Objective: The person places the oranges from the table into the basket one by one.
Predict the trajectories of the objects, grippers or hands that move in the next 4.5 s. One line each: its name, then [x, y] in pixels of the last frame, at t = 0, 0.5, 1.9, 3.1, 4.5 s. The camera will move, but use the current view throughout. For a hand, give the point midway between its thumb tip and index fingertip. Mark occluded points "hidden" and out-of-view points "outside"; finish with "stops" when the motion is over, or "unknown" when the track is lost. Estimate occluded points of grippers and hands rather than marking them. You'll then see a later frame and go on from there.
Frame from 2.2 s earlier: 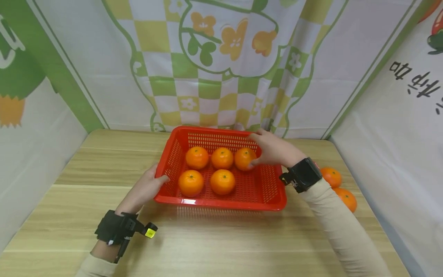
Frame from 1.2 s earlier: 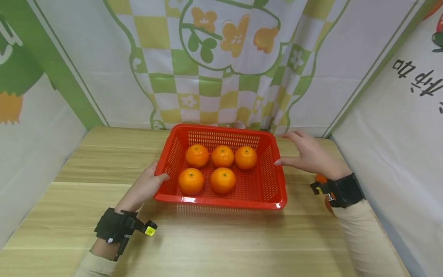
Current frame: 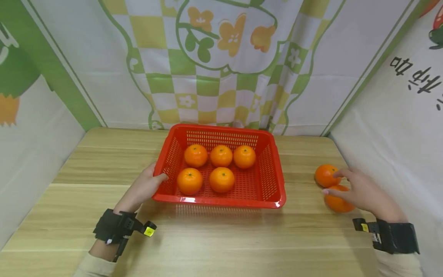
orange: [338, 199] [337, 200] [335, 204] [336, 202] [323, 181]
right hand: [319, 184] [320, 196] [315, 202] [316, 200] [303, 177]

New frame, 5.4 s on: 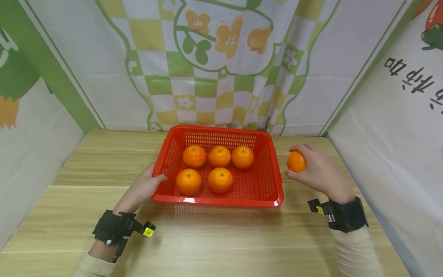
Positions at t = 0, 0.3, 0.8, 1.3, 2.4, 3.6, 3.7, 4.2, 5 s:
orange: [297, 162] [285, 157] [267, 154] [263, 152] [245, 158] [238, 173] [237, 174] [237, 178] [238, 180]
right hand: [281, 161] [270, 157] [253, 154] [249, 154] [230, 160] [225, 179] [225, 181] stops

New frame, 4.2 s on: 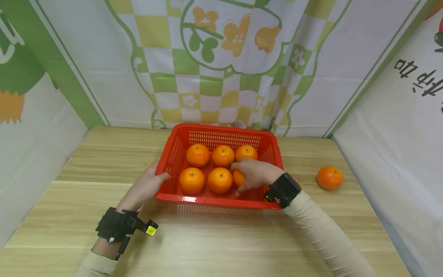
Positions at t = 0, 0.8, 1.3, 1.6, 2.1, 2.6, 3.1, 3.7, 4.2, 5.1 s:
right hand: [228, 184] [228, 183] [230, 182] [230, 183] [233, 178] [241, 166] [254, 157] [281, 147] [299, 152] [312, 167]

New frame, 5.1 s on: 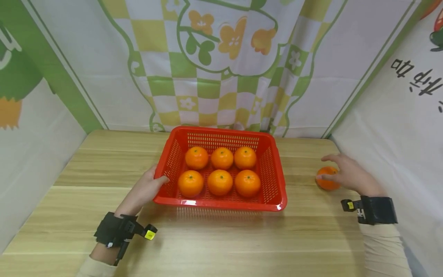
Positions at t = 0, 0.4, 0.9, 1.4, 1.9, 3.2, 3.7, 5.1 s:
orange: [328, 178] [327, 178] [326, 176] [324, 174] [324, 175] [308, 166] [305, 162] [280, 149]
right hand: [311, 167] [310, 172] [309, 173] [307, 174] [306, 175] [292, 166] [288, 161] [266, 147]

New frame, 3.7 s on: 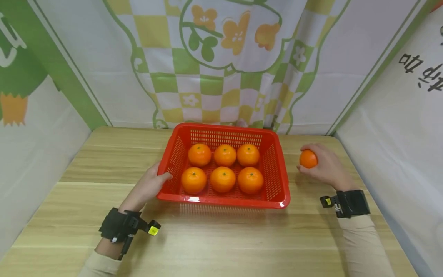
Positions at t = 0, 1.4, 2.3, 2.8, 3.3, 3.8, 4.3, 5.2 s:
orange: [309, 159] [285, 144] [256, 146] [244, 150] [235, 152] [223, 157] [214, 157] [207, 164]
right hand: [292, 159] [269, 144] [241, 148] [230, 152] [222, 154] [212, 160] [202, 161] [195, 166]

